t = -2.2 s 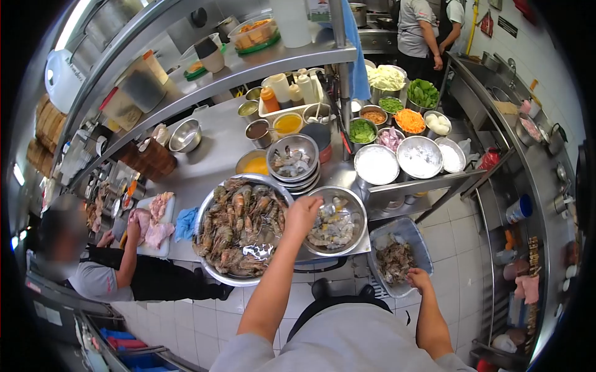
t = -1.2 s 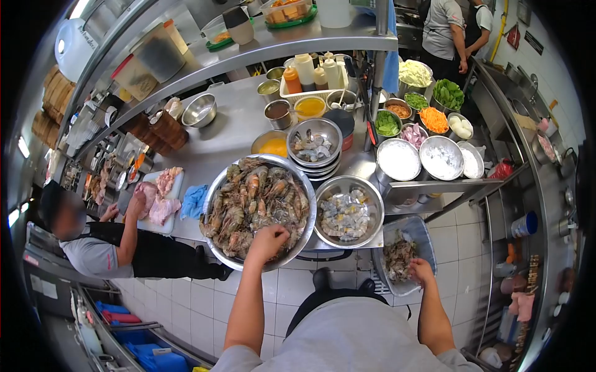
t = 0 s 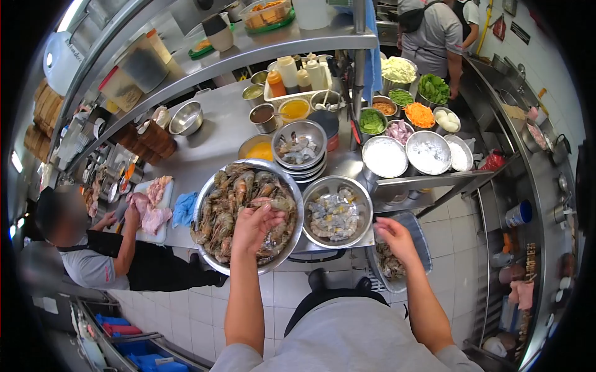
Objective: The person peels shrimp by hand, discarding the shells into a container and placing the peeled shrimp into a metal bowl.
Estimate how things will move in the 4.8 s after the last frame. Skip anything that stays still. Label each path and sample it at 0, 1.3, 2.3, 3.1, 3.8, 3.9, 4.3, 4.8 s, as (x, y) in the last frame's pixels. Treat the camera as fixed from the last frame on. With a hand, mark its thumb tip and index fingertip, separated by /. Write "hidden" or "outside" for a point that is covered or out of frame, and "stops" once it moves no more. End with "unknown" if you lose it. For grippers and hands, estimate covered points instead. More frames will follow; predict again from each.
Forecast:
raw shrimp: (271, 204) (417, 230) (415, 237) (414, 231) (387, 227) (379, 222) (378, 228) (351, 215)
left hand: (267, 203)/(270, 198) (413, 234)/(416, 220) (416, 240)/(423, 233) (412, 233)/(411, 227) (384, 229)/(385, 224) (374, 224)/(378, 221) (377, 230)/(379, 221) (352, 219)/(353, 206)
right hand: (379, 229)/(378, 217) (417, 232)/(416, 232) (428, 234)/(428, 231) (420, 233)/(417, 237) (428, 246)/(434, 235) (416, 251)/(421, 241) (383, 233)/(385, 230) (396, 233)/(397, 232)

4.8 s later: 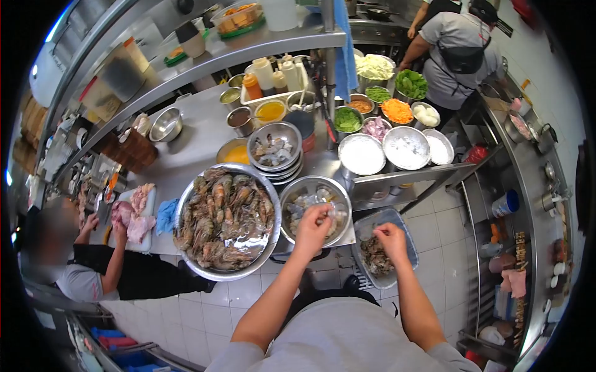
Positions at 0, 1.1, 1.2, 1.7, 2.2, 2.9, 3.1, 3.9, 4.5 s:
raw shrimp: hidden (237, 208) (263, 205) (398, 220) (403, 229) (405, 228) (406, 228) (393, 222) (384, 221)
left hand: (330, 219)/(329, 205) (245, 218)/(244, 210) (269, 214)/(269, 205) (390, 230)/(391, 216) (396, 229)/(403, 219) (400, 233)/(404, 224) (405, 234)/(411, 221) (393, 221)/(390, 215) (381, 223)/(383, 214)
right hand: (377, 230)/(378, 229) (374, 232)/(373, 224) (364, 232)/(363, 220) (396, 226)/(395, 220) (399, 232)/(399, 234) (405, 228)/(404, 228) (411, 221)/(406, 224) (398, 227)/(393, 230) (393, 219)/(394, 222)

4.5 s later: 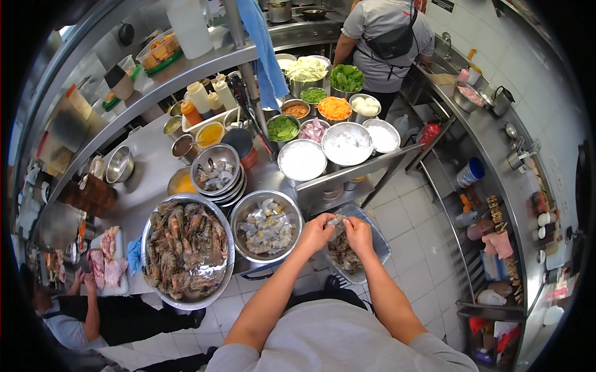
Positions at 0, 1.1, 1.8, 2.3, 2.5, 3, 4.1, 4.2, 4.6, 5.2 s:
raw shrimp: hidden hidden (221, 238) (348, 225) (359, 223) (360, 233) (360, 228) (360, 227) (353, 236) (345, 218)
left hand: (333, 224)/(333, 215) (217, 251)/(205, 241) (216, 235)/(219, 232) (340, 227)/(342, 220) (346, 227)/(351, 210) (351, 236)/(361, 225) (355, 230)/(355, 218) (354, 233)/(356, 221) (349, 244)/(354, 225) (345, 217)/(344, 213)
right hand: (345, 218)/(348, 220) (353, 249)/(353, 243) (327, 236)/(324, 225) (350, 231)/(351, 219) (362, 225)/(359, 222) (354, 235)/(356, 240) (359, 227)/(360, 226) (360, 228)/(360, 226) (371, 217)/(369, 217) (378, 217)/(375, 213)

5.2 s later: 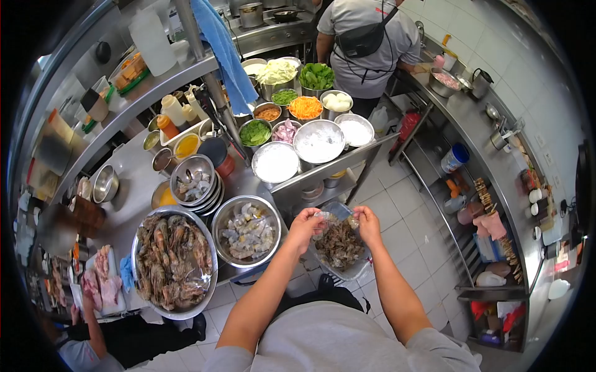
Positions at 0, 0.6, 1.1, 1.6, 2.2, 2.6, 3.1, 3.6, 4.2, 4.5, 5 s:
raw shrimp: (322, 216) (325, 219) (330, 224) (310, 226) (313, 235) (305, 238) (301, 238) (275, 240) hidden hidden hidden
left hand: (322, 214)/(321, 210) (323, 217)/(322, 214) (331, 225)/(326, 221) (306, 226)/(309, 226) (307, 234)/(310, 234) (299, 233)/(305, 229) (296, 234)/(301, 227) (272, 236)/(274, 228) (197, 248)/(192, 243) (201, 254)/(190, 248) (198, 255)/(196, 249)
right hand: (358, 212)/(354, 207) (349, 216)/(347, 219) (340, 222)/(339, 223) (354, 228)/(355, 225) (312, 234)/(309, 228) (322, 226)/(319, 222) (306, 237)/(303, 230) (295, 249)/(297, 247) (353, 235)/(353, 226) (339, 237)/(338, 233) (327, 238)/(326, 234)

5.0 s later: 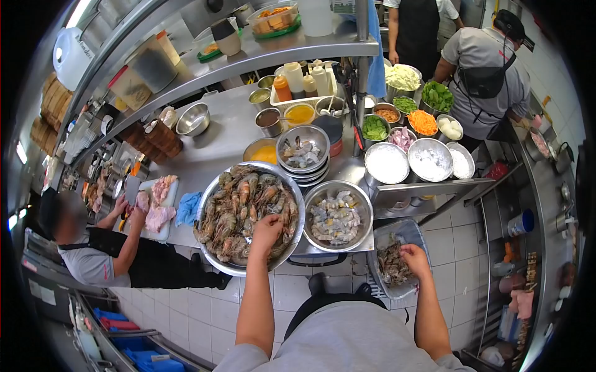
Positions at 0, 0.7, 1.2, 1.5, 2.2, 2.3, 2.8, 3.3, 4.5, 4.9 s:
raw shrimp: (277, 219) (407, 226) (426, 233) (425, 231) (425, 237) (424, 237) (420, 238) (412, 232) (412, 238) (410, 239)
left hand: (281, 221)/(280, 214) (400, 231)/(408, 223) (419, 239)/(420, 224) (417, 233)/(427, 220) (421, 240)/(424, 227) (419, 241)/(422, 229) (419, 242)/(426, 230) (413, 233)/(413, 226) (409, 240)/(409, 232) (407, 241)/(410, 232)
right hand: (402, 252)/(402, 247) (407, 227)/(402, 215) (431, 234)/(430, 231) (421, 235)/(419, 234) (420, 237)/(421, 240) (421, 237)/(421, 239) (425, 236)/(420, 238) (427, 241)/(430, 230) (418, 243)/(414, 246) (419, 239)/(420, 242)

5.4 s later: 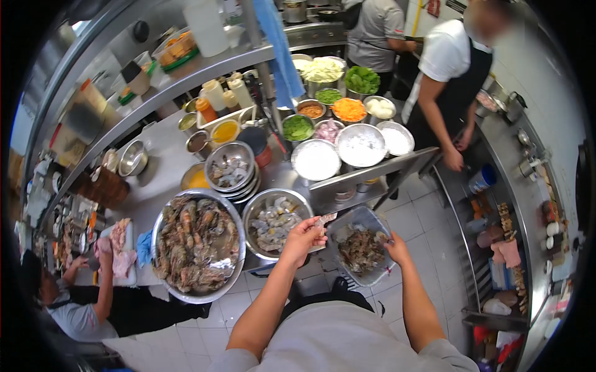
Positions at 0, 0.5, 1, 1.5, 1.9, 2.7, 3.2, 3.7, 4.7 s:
raw shrimp: hidden hidden hidden (200, 248) (254, 221) (367, 230) (366, 228) (365, 231) (357, 228)
left hand: (319, 225)/(320, 217) (214, 238)/(211, 229) (227, 272)/(225, 265) (205, 241)/(205, 239) (251, 217)/(247, 212) (360, 231)/(371, 219) (363, 232)/(364, 220) (365, 237)/(370, 225) (355, 231)/(351, 225)
right hand: (384, 241)/(389, 229) (372, 255)/(375, 244) (365, 255)/(364, 249) (362, 249)/(361, 245) (317, 229)/(314, 216) (366, 232)/(369, 234) (364, 228)/(366, 229) (374, 226)/(374, 226) (363, 229)/(363, 233)

